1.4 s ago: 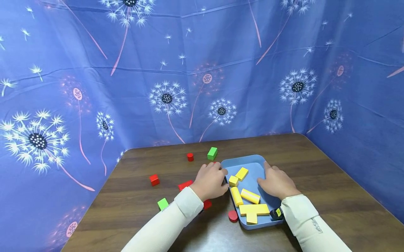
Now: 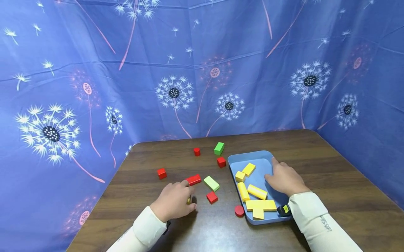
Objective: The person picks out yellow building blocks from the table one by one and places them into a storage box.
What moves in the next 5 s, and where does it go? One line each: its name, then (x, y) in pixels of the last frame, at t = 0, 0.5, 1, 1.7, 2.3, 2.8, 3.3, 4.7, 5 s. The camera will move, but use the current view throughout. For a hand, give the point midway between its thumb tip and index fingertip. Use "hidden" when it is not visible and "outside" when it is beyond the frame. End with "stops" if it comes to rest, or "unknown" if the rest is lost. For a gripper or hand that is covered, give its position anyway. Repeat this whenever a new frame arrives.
small yellow cube block: (189, 200) (186, 203) (185, 205) (195, 200) (203, 192) (213, 187) (217, 185) (227, 176) (232, 173)
left hand: (195, 204) (191, 209) (189, 209) (199, 204) (208, 192) (216, 186) (220, 183) (232, 179) (235, 180)

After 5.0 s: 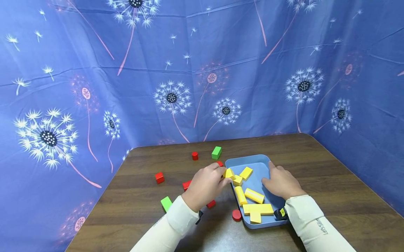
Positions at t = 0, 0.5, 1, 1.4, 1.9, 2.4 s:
small yellow cube block: (229, 174) (235, 173) (256, 180) stops
left hand: (232, 183) (236, 183) (236, 179) (237, 179) (236, 180) (235, 172)

